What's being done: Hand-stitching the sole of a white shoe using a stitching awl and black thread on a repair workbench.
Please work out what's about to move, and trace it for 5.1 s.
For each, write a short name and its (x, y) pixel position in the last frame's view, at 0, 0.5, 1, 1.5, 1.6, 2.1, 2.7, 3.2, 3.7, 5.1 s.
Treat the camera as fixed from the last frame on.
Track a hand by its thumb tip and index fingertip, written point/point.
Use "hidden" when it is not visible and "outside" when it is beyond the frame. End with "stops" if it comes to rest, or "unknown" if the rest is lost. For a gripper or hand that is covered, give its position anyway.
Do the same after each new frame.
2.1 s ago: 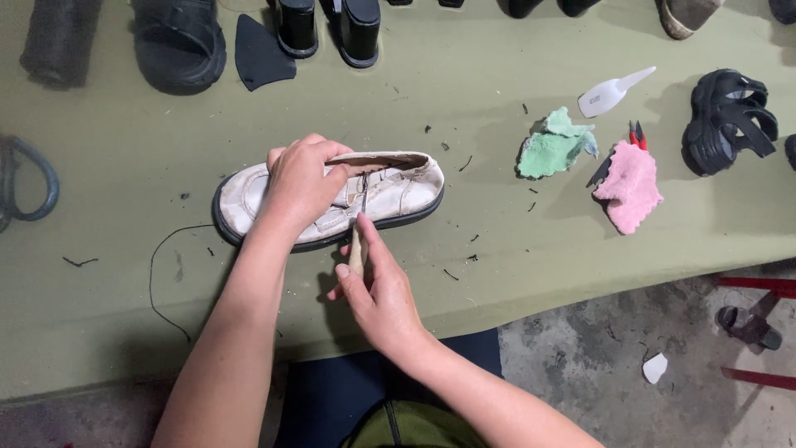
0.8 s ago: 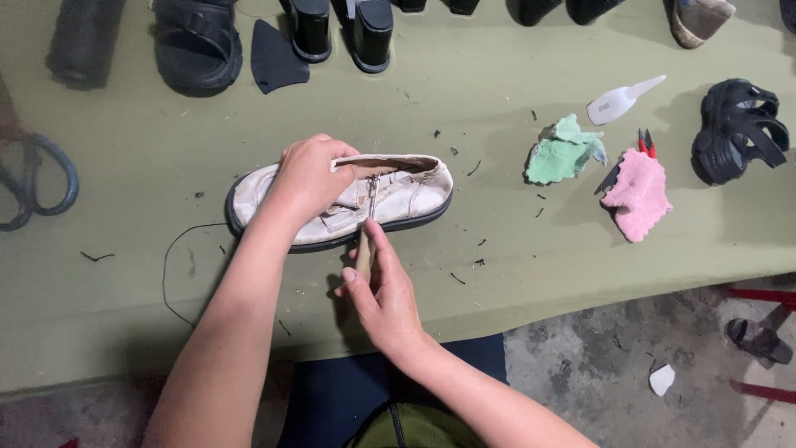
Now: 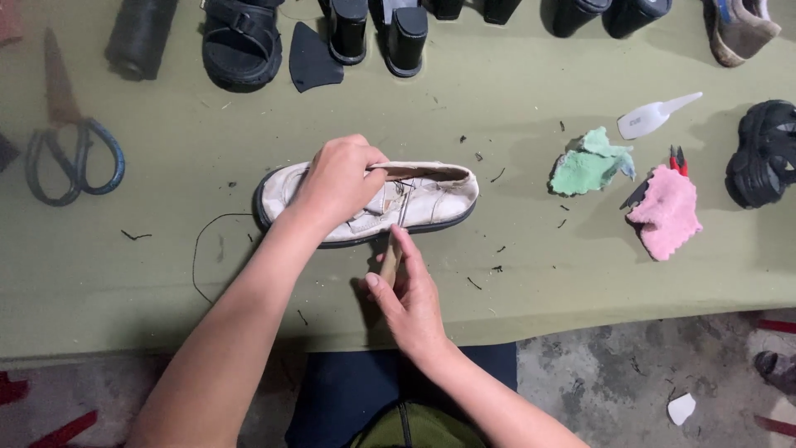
white loafer with black sole: (371, 205) (374, 223) (375, 226) (377, 225) (376, 225) (373, 219) (375, 217) (363, 212) stops
wooden-handled stitching awl: (392, 255) (390, 284) (387, 296) (382, 298) (379, 299) (373, 285) (372, 274) (371, 262) (372, 257) (367, 255)
black stitching thread: (197, 243) (197, 243) (197, 243) (198, 241) (197, 240) (198, 239) (197, 243) (365, 163) (351, 156) (347, 150)
left hand: (377, 168)/(379, 175) (383, 223)/(399, 222) (400, 237)/(399, 213) (370, 211)/(388, 218) (372, 211)/(388, 217) (366, 183)/(375, 206) (361, 169)/(368, 185) (352, 161)/(355, 163) (337, 152)/(341, 154) (328, 139)/(333, 139)
right hand: (371, 275)/(398, 221) (366, 315)/(385, 270) (374, 310)/(390, 264) (371, 314)/(388, 266) (368, 315)/(385, 268) (361, 303)/(381, 253) (361, 290)/(381, 241) (358, 281)/(373, 234) (360, 277)/(370, 229) (354, 274)/(368, 224)

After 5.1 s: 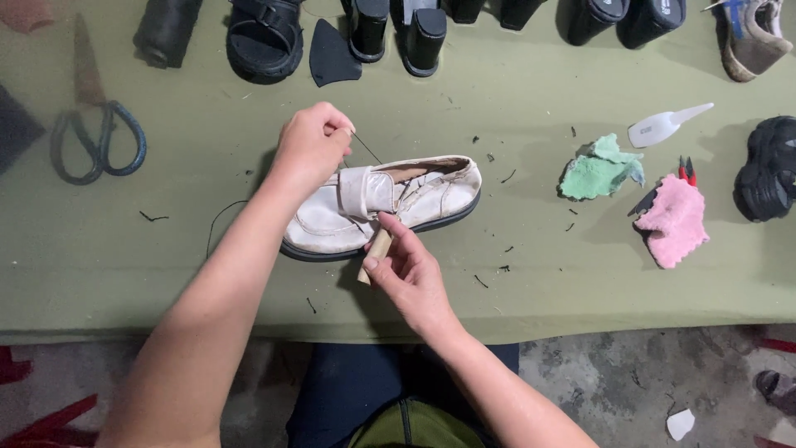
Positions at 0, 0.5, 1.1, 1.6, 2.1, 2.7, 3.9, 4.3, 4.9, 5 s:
white loafer with black sole: (377, 205) (377, 205) (377, 205) (377, 205) (379, 207) (392, 200) (391, 222) (392, 218) stops
wooden-handled stitching awl: (379, 246) (377, 249) (377, 248) (377, 248) (379, 250) (394, 293) (389, 295) (390, 292) (386, 300) (385, 299)
black stitching thread: (363, 144) (368, 147) (356, 148) (358, 156) (221, 221) (221, 221) (223, 225) (233, 224) (246, 219) (246, 219)
left hand: (346, 132)/(350, 132) (347, 130)/(357, 143) (317, 125)/(332, 149) (344, 141)/(359, 136) (396, 173)/(401, 180) (441, 222)/(427, 219) (388, 203)/(408, 211) (404, 193)/(403, 224) (403, 216)/(418, 224) (401, 215)/(418, 225)
right hand: (366, 263)/(381, 216) (367, 267)/(383, 220) (364, 265)/(383, 217) (365, 264)/(382, 218) (366, 266)/(384, 219) (386, 306)/(403, 262) (379, 313)/(393, 282) (380, 309)/(394, 278) (386, 303)/(397, 269) (385, 303)/(398, 269)

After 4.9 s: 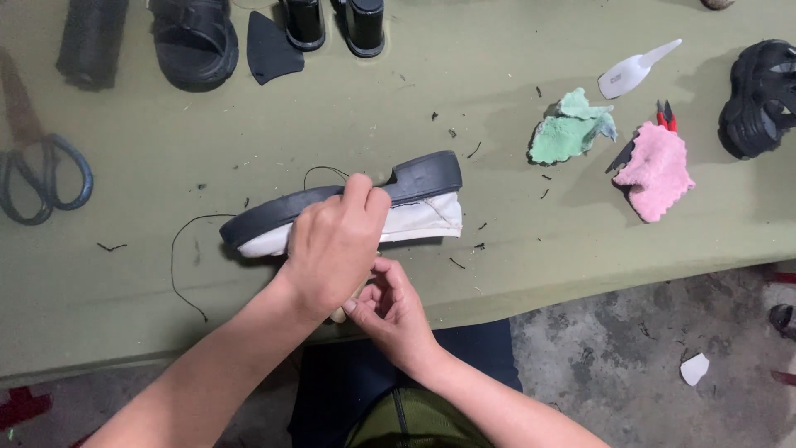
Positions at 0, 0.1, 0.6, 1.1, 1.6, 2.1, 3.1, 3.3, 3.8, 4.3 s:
white loafer with black sole: (348, 209) (348, 207) (335, 176) (331, 163) (325, 163) (323, 161) (331, 163) (330, 164) (347, 183) (346, 176)
wooden-handled stitching awl: (348, 299) (347, 299) (348, 254) (338, 216) (333, 199) (324, 198) (418, 211) (416, 225) (416, 223) (418, 202)
left hand: (350, 211)/(365, 218) (348, 210)/(364, 219) (352, 154)/(352, 155) (339, 112)/(335, 118) (319, 106)/(330, 115) (311, 96)/(325, 113) (332, 129)/(334, 125) (330, 130)/(338, 125) (361, 149)/(364, 150) (360, 146)/(363, 144)
right hand: (348, 302)/(357, 266) (346, 302)/(358, 265) (340, 274)/(351, 235) (332, 227)/(339, 187) (329, 206)/(330, 169) (316, 211)/(322, 169) (421, 231)/(420, 172) (412, 237)/(413, 196) (417, 239)/(424, 207) (421, 222)/(425, 194)

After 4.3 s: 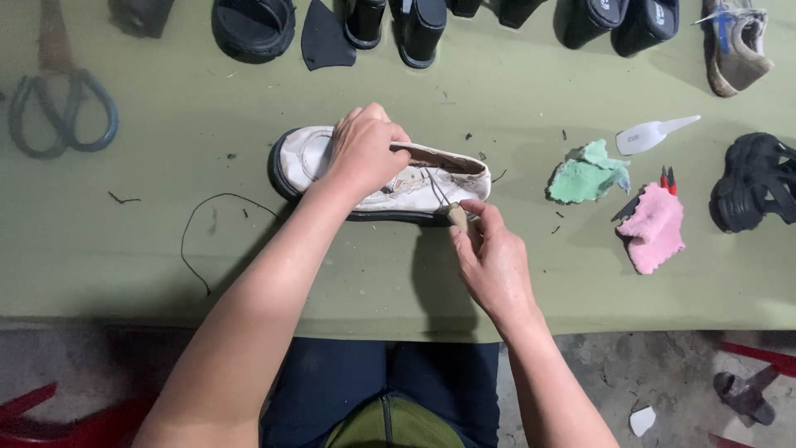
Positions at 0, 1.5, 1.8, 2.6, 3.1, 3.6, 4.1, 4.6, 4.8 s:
white loafer with black sole: (382, 177) (382, 176) (385, 176) (388, 178) (386, 206) (396, 227) (382, 195) (384, 184) (383, 177)
wooden-handled stitching awl: (456, 215) (453, 217) (463, 220) (523, 181) (520, 248) (509, 267) (498, 254) (460, 203) (455, 201)
left hand: (403, 151)/(405, 149) (406, 161)/(414, 138) (404, 161)/(415, 126) (403, 152)/(399, 150) (418, 213)/(417, 223) (428, 248)/(436, 252) (402, 182)/(404, 176) (398, 156)/(402, 133) (407, 167)/(416, 162)
right hand: (457, 235)/(463, 209) (453, 232)/(458, 209) (461, 235)/(467, 210) (484, 179)/(496, 159) (479, 231)/(496, 253) (482, 254)/(493, 263) (461, 249)/(482, 245) (459, 216)/(462, 193) (457, 213)/(460, 197)

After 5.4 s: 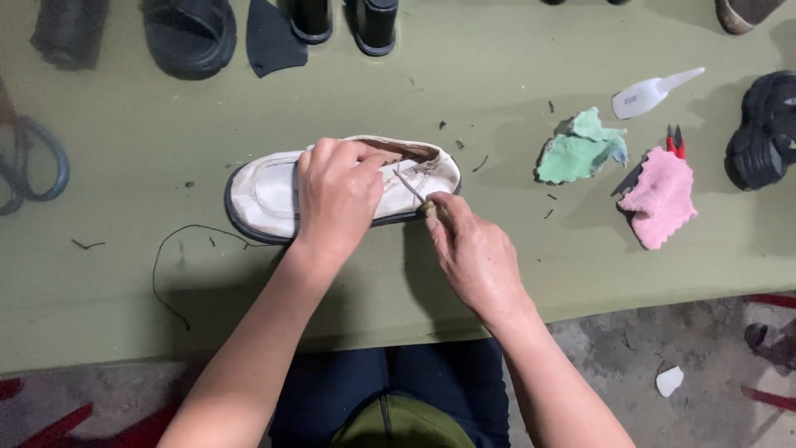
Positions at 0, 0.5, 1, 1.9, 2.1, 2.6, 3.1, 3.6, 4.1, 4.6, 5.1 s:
wooden-handled stitching awl: (430, 209) (432, 210) (434, 208) (424, 211) (420, 210) (411, 206) (410, 206) (415, 209) (412, 208) (408, 206) (405, 213)
left hand: (374, 172)/(384, 164) (377, 165)/(383, 160) (383, 169)/(386, 157) (363, 157)/(372, 159) (357, 158)/(371, 159) (361, 161)/(369, 158) (360, 162)/(368, 159) (363, 163)/(369, 162) (363, 164)/(369, 164) (368, 170)/(372, 168) (352, 151)/(355, 136)
right hand: (430, 221)/(432, 201) (433, 218)/(434, 200) (437, 218)/(436, 199) (422, 222)/(423, 197) (420, 222)/(419, 196) (413, 215)/(413, 193) (413, 216)/(413, 193) (416, 219)/(417, 195) (414, 218)/(416, 195) (411, 215)/(414, 193) (408, 231)/(412, 199)

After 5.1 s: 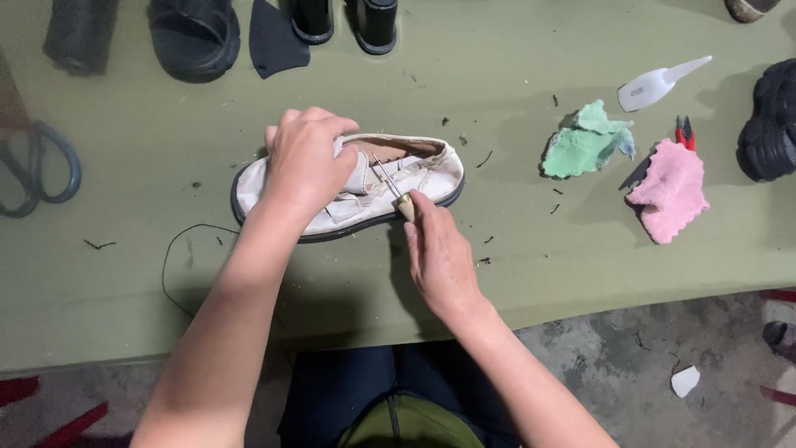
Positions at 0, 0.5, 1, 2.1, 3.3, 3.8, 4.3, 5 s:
white loafer with black sole: (350, 188) (352, 201) (356, 222) (372, 259) (350, 202) stops
wooden-handled stitching awl: (407, 208) (418, 237) (388, 278) (403, 330) (368, 259) (374, 253) (403, 244) (428, 220)
black stitching thread: (169, 246) (169, 246) (169, 246) (168, 251) (171, 242) (354, 146) stops
left hand: (353, 148)/(356, 133) (354, 172)/(363, 164) (369, 204)/(384, 203) (376, 221)/(393, 232) (338, 152)/(347, 150) (341, 147)/(347, 145) (340, 146)/(348, 141) (336, 144)/(346, 135)
right hand: (410, 226)/(414, 193) (419, 252)/(426, 209) (387, 283)/(387, 254) (402, 339)/(403, 304) (368, 257)/(366, 234) (371, 250)/(368, 233) (401, 244)/(395, 225) (432, 236)/(433, 213)

